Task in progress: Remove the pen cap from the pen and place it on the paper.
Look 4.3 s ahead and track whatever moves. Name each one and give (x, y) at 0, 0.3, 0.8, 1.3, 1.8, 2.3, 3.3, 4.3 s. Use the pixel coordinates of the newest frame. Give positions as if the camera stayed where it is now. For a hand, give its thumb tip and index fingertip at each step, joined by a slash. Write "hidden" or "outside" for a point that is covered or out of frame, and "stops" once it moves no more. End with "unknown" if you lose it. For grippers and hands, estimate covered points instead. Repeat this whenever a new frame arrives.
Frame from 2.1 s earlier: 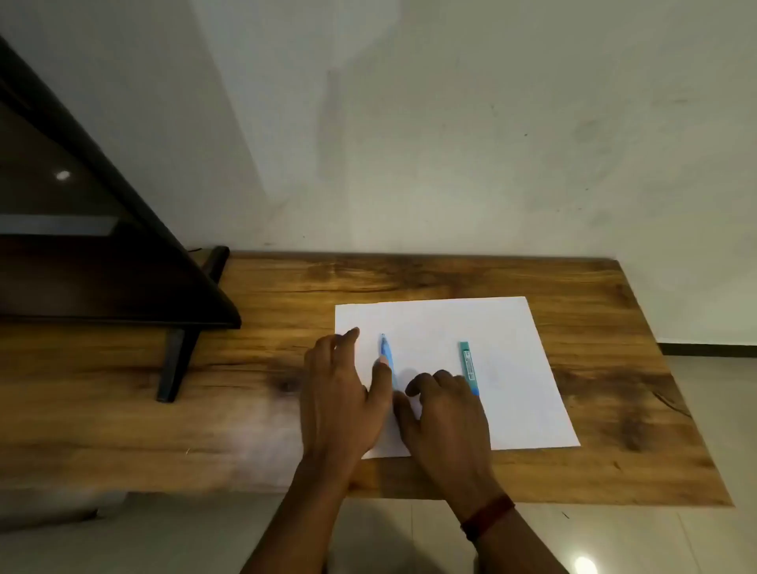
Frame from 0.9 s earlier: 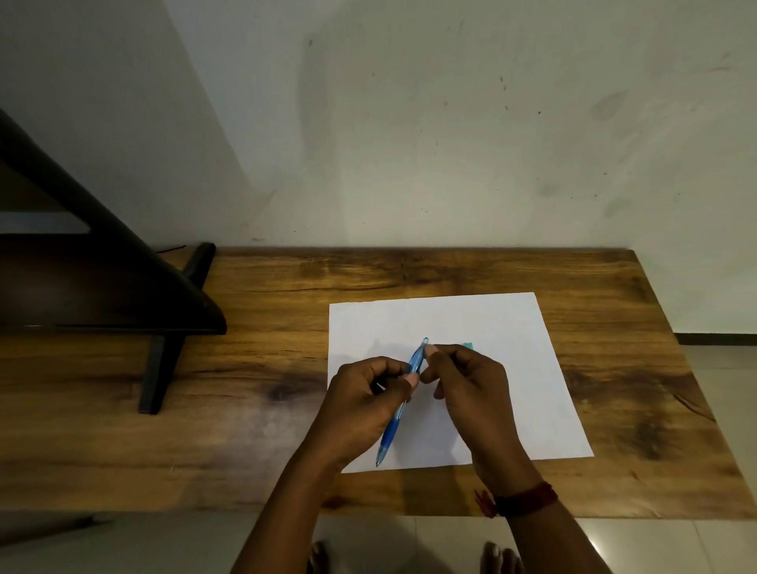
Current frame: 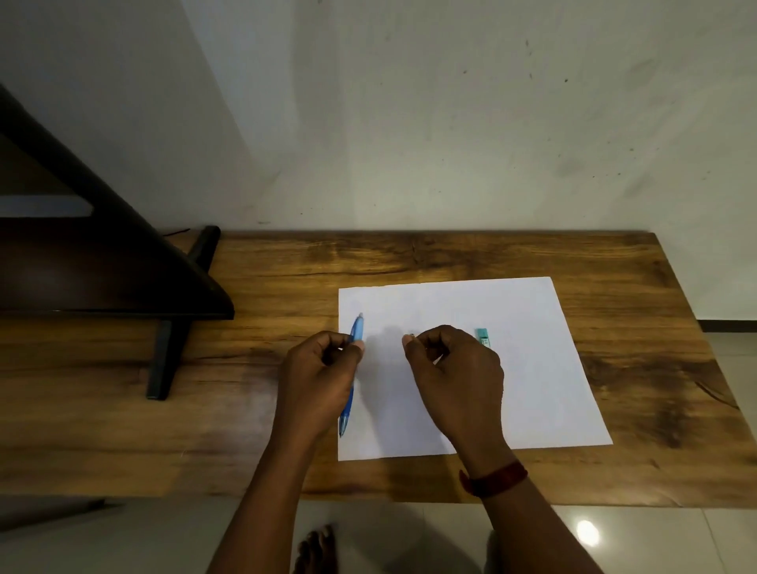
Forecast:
blue mechanical pencil: (351, 374) (324, 379) (330, 377) (339, 376) (398, 363) (394, 362) (373, 363) (369, 366)
small translucent blue pencil cap: (410, 336) (384, 345) (381, 351) stops
left hand: (356, 338)/(359, 343) (331, 343)/(332, 346) (335, 342)/(337, 346) (346, 343)/(346, 348) (409, 354)/(407, 351) (405, 355)/(403, 353) (383, 357)/(384, 355) (376, 360)/(379, 355)
right hand: (406, 332)/(413, 345) (380, 338)/(392, 346) (376, 341)/(392, 350) (384, 330)/(397, 341) (429, 325)/(418, 334) (430, 325)/(417, 334) (404, 322)/(398, 338) (404, 330)/(398, 343)

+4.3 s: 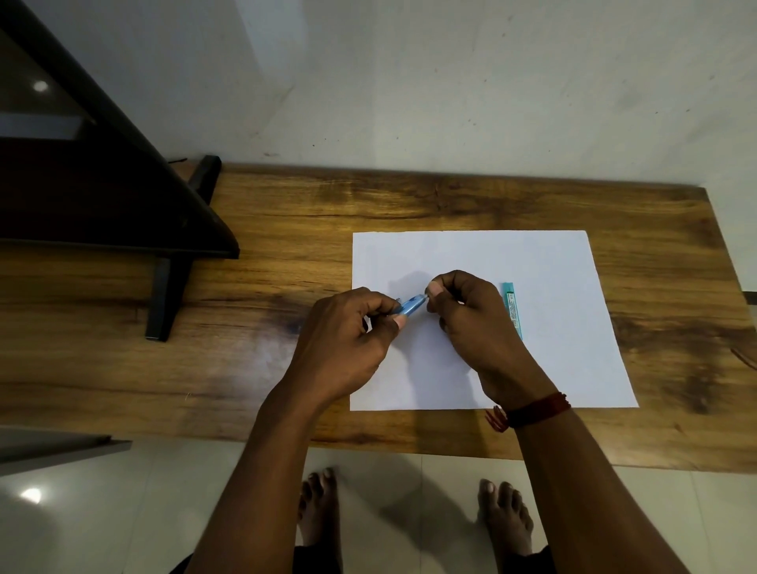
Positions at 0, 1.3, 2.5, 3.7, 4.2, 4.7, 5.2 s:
right hand: (431, 281)/(422, 294) (438, 314)/(441, 264) (433, 296)/(448, 260) (434, 303)/(444, 264) (442, 291)/(440, 269) (435, 280)/(430, 292) (436, 287)/(431, 292)

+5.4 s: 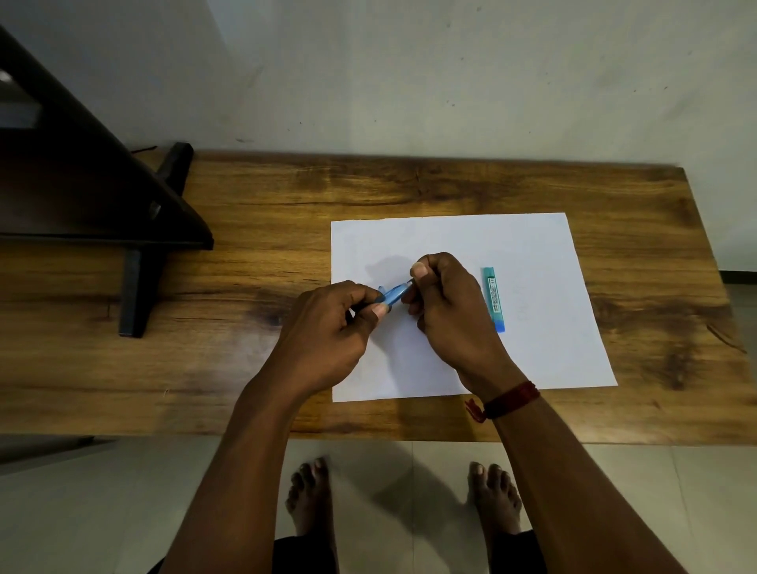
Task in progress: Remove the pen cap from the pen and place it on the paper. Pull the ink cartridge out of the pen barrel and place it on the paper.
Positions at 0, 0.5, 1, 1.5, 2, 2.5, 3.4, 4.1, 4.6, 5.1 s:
blue mechanical pencil: (374, 307) (373, 306) (369, 309) (321, 290) (326, 295) (356, 299) (449, 306) (432, 300) (430, 314) (430, 314)
tiny gray pencil eraser: hidden (411, 280) (429, 264) (390, 309) (392, 310) (392, 310) hidden hidden hidden hidden
left hand: (381, 302)/(386, 296) (383, 301)/(390, 299) (378, 302)/(384, 297) (329, 257)/(332, 258) (334, 259)/(332, 261) (368, 266)/(360, 266) (454, 278)/(445, 275) (419, 260)/(397, 256) (392, 267)/(391, 272) (430, 271)/(419, 269)
right hand: (418, 268)/(411, 276) (413, 269)/(411, 280) (431, 267)/(426, 273) (392, 298)/(396, 299) (406, 285)/(407, 285) (458, 276)/(457, 270) (505, 296)/(513, 293) (425, 315)/(435, 323) (468, 290)/(485, 295) (494, 292)/(502, 291)

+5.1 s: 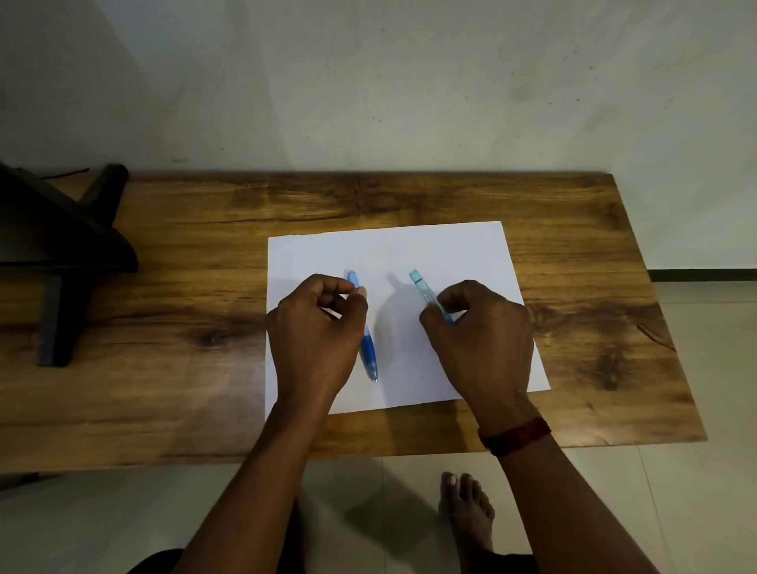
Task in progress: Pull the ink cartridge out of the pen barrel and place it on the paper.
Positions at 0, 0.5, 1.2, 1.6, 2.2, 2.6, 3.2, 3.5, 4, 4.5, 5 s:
teal lead refill case: (431, 297) (396, 302) (367, 308) (341, 297) (345, 294) (365, 300) (370, 283) (365, 280) (351, 277) (357, 266) (424, 286)
blue square refill case cap: hidden (430, 298) (397, 294) (454, 267) (459, 294) stops
left hand: (360, 284)/(349, 283) (402, 299)/(384, 271) (382, 308)/(375, 295) (359, 290)/(355, 284) (361, 290)/(359, 280) (370, 303)/(370, 285) (377, 275)/(356, 235) (372, 268)/(351, 234) (355, 260)/(328, 229) (361, 264)/(340, 275) (421, 283)/(405, 291)
right hand: (427, 302)/(437, 301) (409, 304)/(410, 286) (400, 294)/(395, 282) (458, 271)/(449, 263) (460, 295)/(461, 281) (398, 288)/(393, 280) (395, 307)/(383, 297) (391, 308)/(376, 298) (382, 323)/(375, 306) (429, 310)/(425, 288) (443, 293)/(439, 282)

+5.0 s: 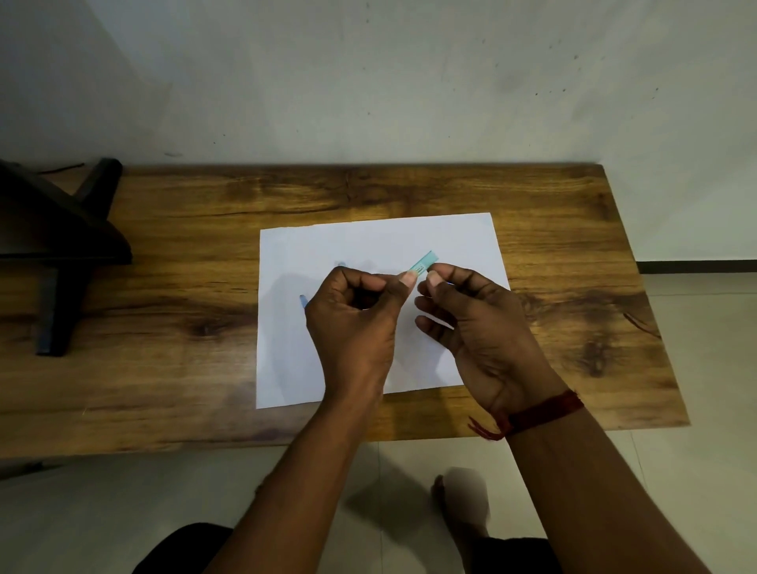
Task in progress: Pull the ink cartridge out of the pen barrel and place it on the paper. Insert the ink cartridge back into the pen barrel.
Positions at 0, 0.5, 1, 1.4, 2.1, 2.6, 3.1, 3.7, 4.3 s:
teal lead refill case: (409, 275) (406, 285) (358, 272) (337, 271) (296, 265) (301, 265) (368, 290) (371, 296) (357, 297)
blue square refill case cap: (443, 285) (443, 285) (443, 285) (443, 285) (443, 285) (445, 286) (447, 286) (407, 266) (381, 276)
left hand: (405, 271)/(390, 279) (412, 289)/(402, 269) (363, 276)/(361, 263) (341, 275)/(338, 262) (304, 269)/(294, 255) (312, 271)/(305, 256) (371, 297)/(364, 276) (369, 303)/(373, 280) (353, 304)/(358, 278)
right hand: (428, 281)/(425, 271) (421, 280)/(419, 270) (481, 265)/(462, 273) (439, 284)/(428, 276) (362, 308)/(390, 239) (443, 268)/(447, 245) (444, 289)/(453, 274) (405, 268)/(405, 254) (388, 278)/(381, 265)

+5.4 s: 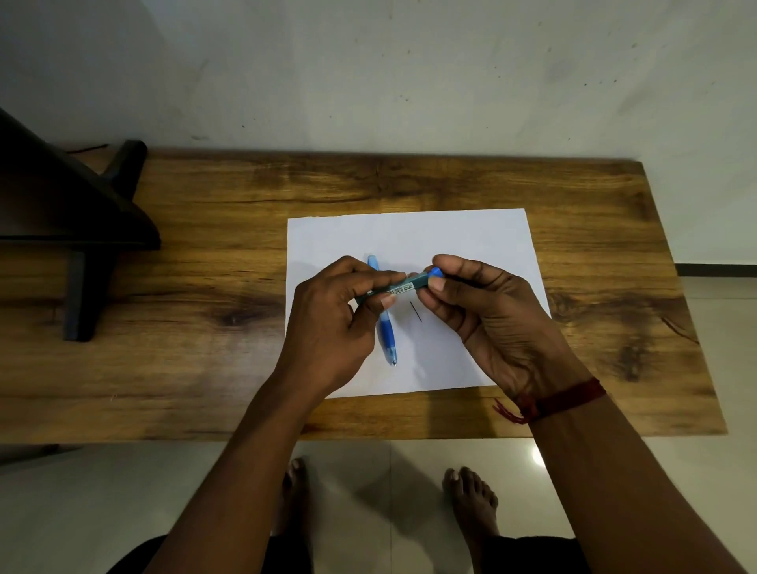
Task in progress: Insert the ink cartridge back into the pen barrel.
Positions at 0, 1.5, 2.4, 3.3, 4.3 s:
teal lead refill case: (396, 289) (445, 281) hidden hidden hidden
blue square refill case cap: (435, 273) (446, 252) (459, 276) stops
left hand: (389, 293)/(399, 268) (461, 305)/(439, 265) (322, 261)/(314, 277) (281, 256)/(287, 277) (292, 253)/(298, 272)
right hand: (438, 290)/(431, 266) (440, 281)/(464, 248) (429, 312)/(424, 284) (420, 319)/(412, 302) (422, 319)/(422, 304)

